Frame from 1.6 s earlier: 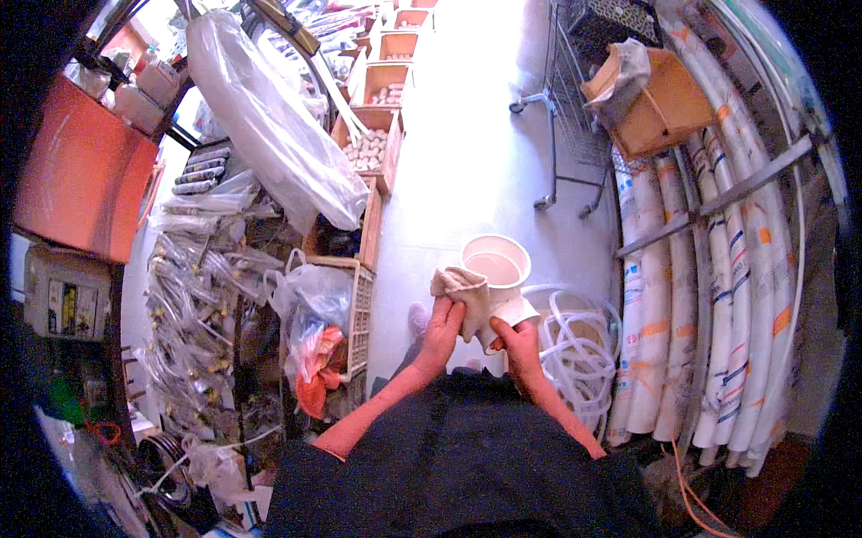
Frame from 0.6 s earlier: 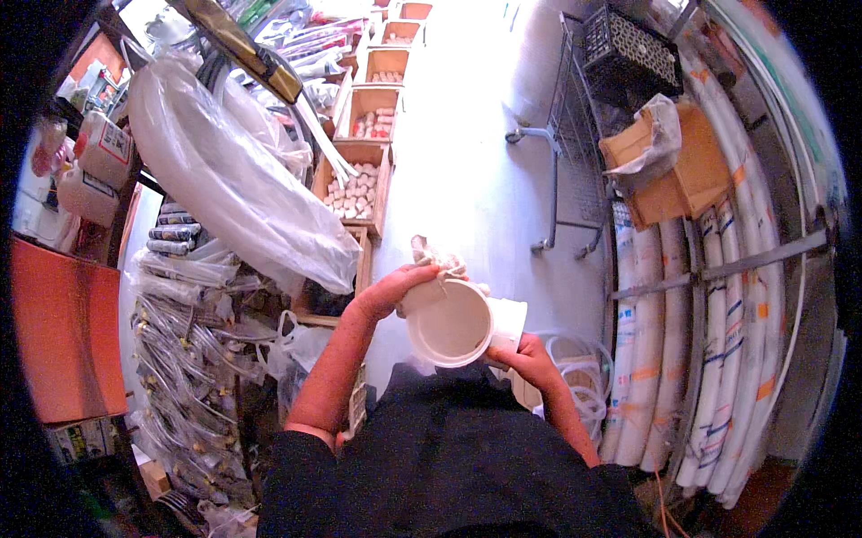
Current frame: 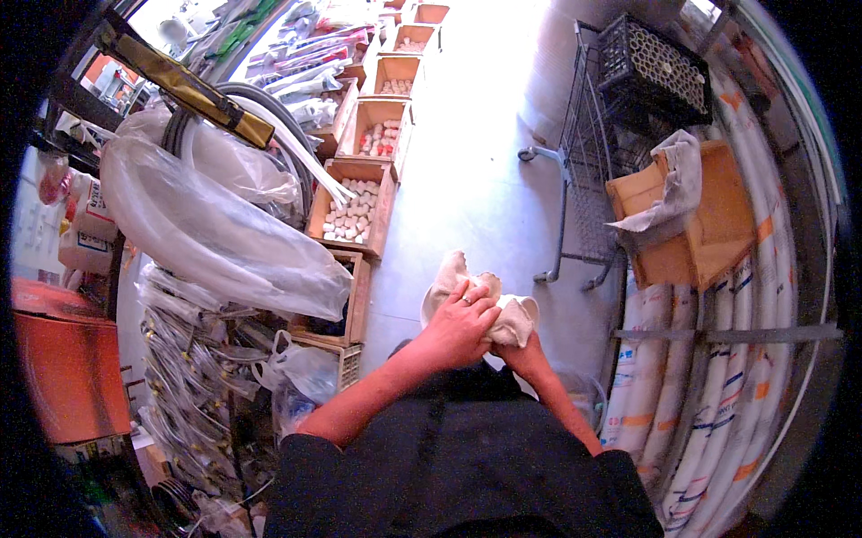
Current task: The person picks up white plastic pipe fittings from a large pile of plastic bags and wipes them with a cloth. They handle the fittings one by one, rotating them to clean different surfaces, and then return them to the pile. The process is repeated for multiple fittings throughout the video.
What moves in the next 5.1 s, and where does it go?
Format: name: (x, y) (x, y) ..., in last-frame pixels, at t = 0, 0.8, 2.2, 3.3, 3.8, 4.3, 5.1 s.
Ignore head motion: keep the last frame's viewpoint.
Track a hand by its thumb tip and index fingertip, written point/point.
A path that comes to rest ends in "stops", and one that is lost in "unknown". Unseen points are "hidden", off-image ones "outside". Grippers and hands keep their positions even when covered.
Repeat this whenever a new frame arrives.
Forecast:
white plastic pipe elbow: (474, 312) (489, 227) (485, 69) (466, 20) (470, 12) (477, 15) (481, 24)
beige wiping cloth: (490, 303) (463, 131) (457, 64) (441, 38) (443, 25) (453, 10) (489, 9)
left hand: (488, 338)/(497, 306) (448, 138)/(455, 123) (467, 67)/(476, 73) (444, 37)/(444, 36) (444, 22)/(447, 24) (459, 15)/(462, 14) (479, 11)/(483, 9)
right hand: (489, 341)/(495, 315) (492, 244)/(501, 244) (501, 75)/(500, 80) (471, 22)/(470, 27) (476, 14)/(474, 19) (492, 15)/(489, 20) (483, 21)/(485, 30)

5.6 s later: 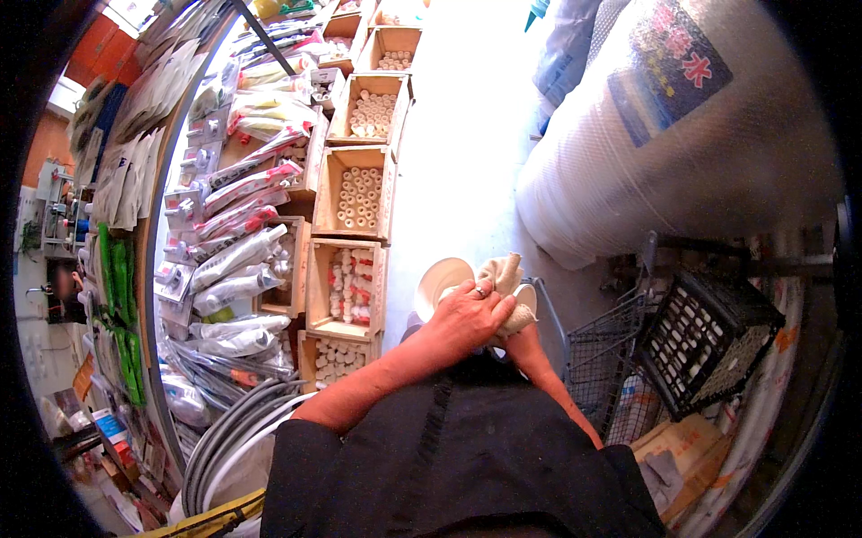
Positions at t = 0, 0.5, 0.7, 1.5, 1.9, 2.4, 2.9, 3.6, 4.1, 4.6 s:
white plastic pipe elbow: (461, 292) (485, 276) (486, 277) (486, 283) (494, 276) (503, 258) (490, 238) (440, 144) (448, 90) (481, 60)
beige wiping cloth: (505, 291) (514, 287) (512, 295) (484, 289) (469, 288) (441, 263) (424, 200) (406, 119) (408, 118) (450, 93)
left hand: (496, 317)/(510, 299) (490, 326)/(504, 309) (483, 344)/(498, 318) (464, 307)/(456, 302) (461, 298)/(449, 279) (455, 274)/(464, 271) (447, 211)/(453, 202) (424, 135)/(442, 140) (425, 115)/(443, 120) (455, 90)/(460, 94)
right hand: (488, 318)/(490, 302) (508, 307)/(501, 296) (507, 307)/(501, 296) (489, 313)/(487, 302) (490, 311)/(489, 299) (517, 289)/(511, 281) (524, 244)/(503, 242) (474, 141)/(452, 141) (475, 90)/(464, 95) (490, 70)/(487, 72)

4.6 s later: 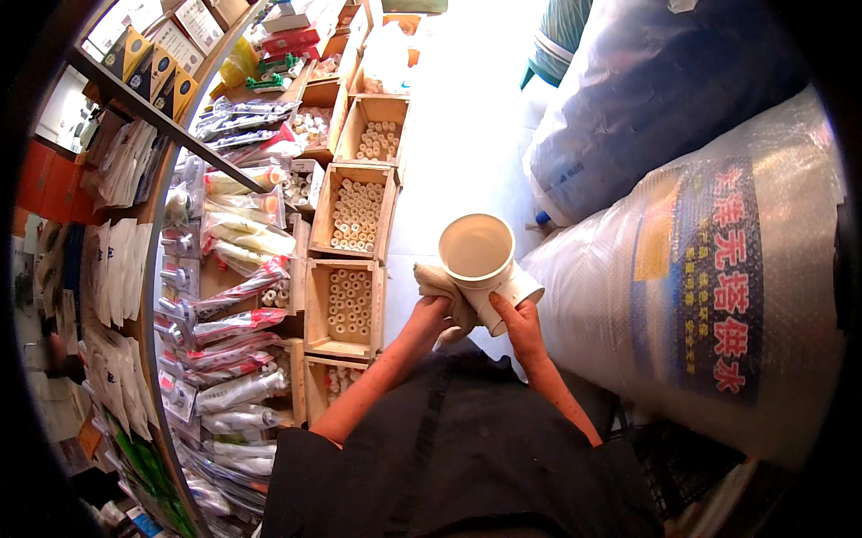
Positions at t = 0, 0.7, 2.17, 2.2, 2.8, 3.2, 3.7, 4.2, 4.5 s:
white plastic pipe elbow: (485, 270) (478, 234) (421, 225) (420, 228) (435, 255) (458, 257) (456, 238) (459, 233) (466, 227)
beige wiping cloth: (444, 295) (475, 282) (481, 262) (489, 256) (479, 240) (512, 228) (472, 293) (481, 291) (492, 283)
left hand: (451, 297)/(456, 289) (442, 238)/(463, 246) (398, 250)/(398, 238) (394, 250)/(394, 238) (411, 266)/(419, 250) (416, 247)/(432, 249) (420, 252)/(428, 241) (425, 255)/(432, 239) (356, 216)/(407, 210)
right hand: (495, 296)/(491, 285) (494, 266)/(491, 257) (512, 259)/(508, 239) (521, 255)/(519, 233) (485, 266)/(483, 224) (523, 237)/(501, 231) (517, 238)/(483, 235) (498, 245)/(477, 250) (499, 245)/(490, 236)

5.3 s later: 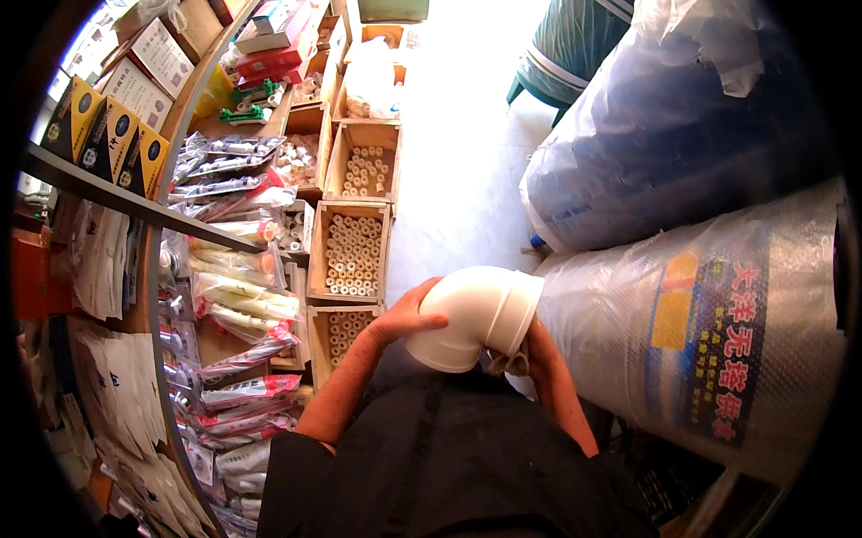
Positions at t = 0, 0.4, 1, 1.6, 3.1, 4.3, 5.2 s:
white plastic pipe elbow: (473, 313) (492, 276) (500, 237) (488, 170) (480, 63) (490, 46) outside
beige wiping cloth: (508, 360) (528, 316) (529, 203) (514, 141) (507, 117) (526, 35) (513, 11)
left hand: (447, 319)/(455, 284) (454, 267)/(456, 250) (485, 198)/(497, 219) (478, 151)/(479, 164) (458, 50)/(470, 64) (446, 24)/(475, 44) outside/(459, 2)
right hand: (520, 303)/(497, 307) (527, 284)/(523, 265) (539, 219)/(535, 197) (522, 156)/(517, 146) (519, 99)/(501, 102) (531, 40)/(528, 33) (505, 14)/(503, 16)

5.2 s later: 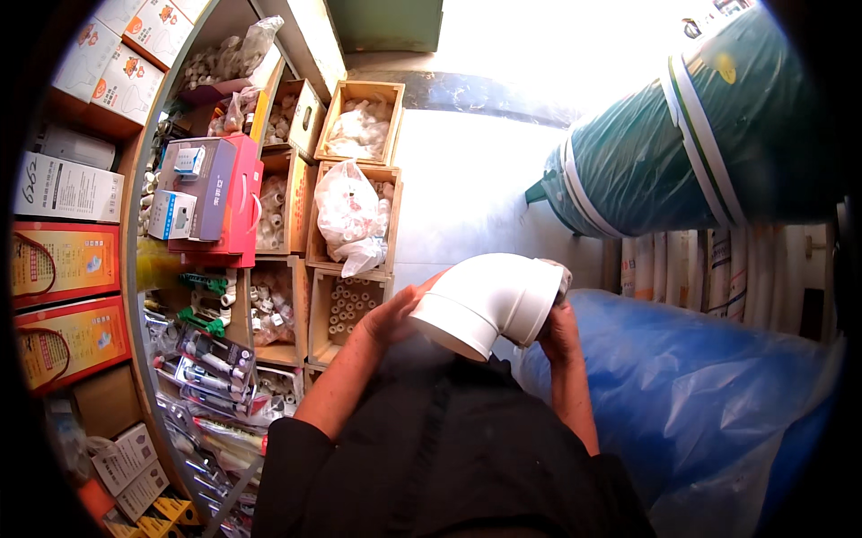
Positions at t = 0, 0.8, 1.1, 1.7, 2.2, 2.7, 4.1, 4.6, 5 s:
white plastic pipe elbow: (488, 300) (509, 200) (497, 164) (444, 104) (414, 81) (393, 55) (451, 321) (419, 406) (394, 408)
beige wiping cloth: (558, 278) (564, 210) (546, 165) (470, 64) (412, 33) (430, 49) hidden (445, 349) (426, 422)
left hand: (413, 290)/(461, 277) (495, 189)/(495, 195) (487, 154)/(484, 168) (437, 94)/(435, 112) (412, 71)/(398, 87) (383, 65)/(379, 75) (464, 354)/(444, 320) (461, 412)/(433, 384) (431, 414)/(427, 433)
right hand: (540, 300)/(538, 280) (574, 209)/(559, 199) (543, 180)/(541, 171) (480, 87)/(471, 65) (423, 39)/(409, 29) (378, 27)/(372, 50) (426, 276)/(421, 303) (415, 366)/(405, 375) (390, 398)/(380, 392)

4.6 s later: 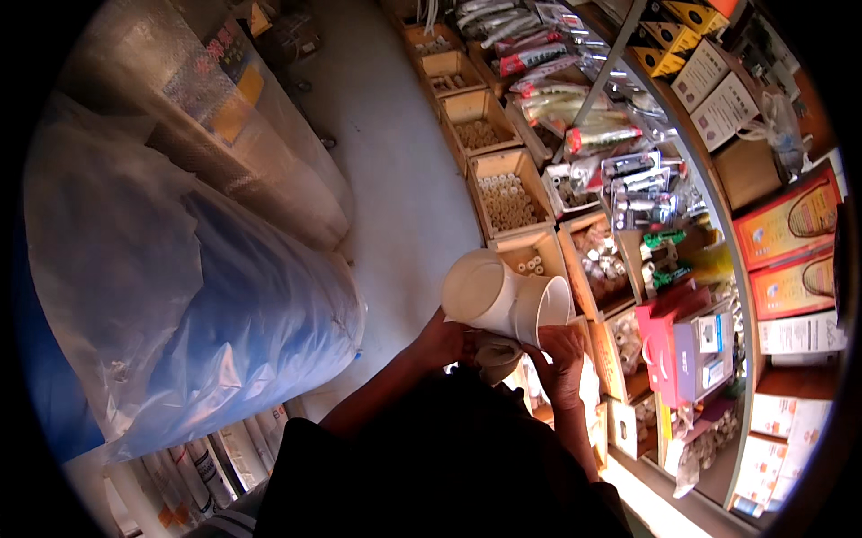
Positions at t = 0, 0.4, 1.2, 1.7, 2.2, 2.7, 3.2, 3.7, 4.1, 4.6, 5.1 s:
white plastic pipe elbow: (505, 299) (526, 288) (459, 176) (416, 129) (426, 83) (399, 61) (372, 47) (365, 22) (368, 13) (350, 3) (340, 0)
beige wiping cloth: (496, 356) (491, 282) (444, 182) (397, 135) (392, 113) (371, 80) (356, 70) (364, 54) (367, 31) (353, 28) (341, 22)
left hand: (457, 298)/(490, 314) (491, 294)/(484, 267) (439, 178)/(439, 168) (405, 123)/(417, 127) (418, 96)/(422, 91) (376, 56)/(392, 57) (347, 51)/(369, 51) (349, 38)/(365, 35) (352, 20)/(363, 21) (340, 19)/(352, 18) (334, 14)/(341, 16)
right hand: (530, 347)/(538, 339) (533, 299)/(544, 301) (462, 190)/(467, 185) (447, 124)/(447, 121) (464, 67)/(458, 71) (429, 48)/(427, 51) (396, 38)/(395, 42) (382, 17)/(383, 19) (384, 8)/(385, 9) (359, 0)/(362, 2) (341, 2)/(346, 1)

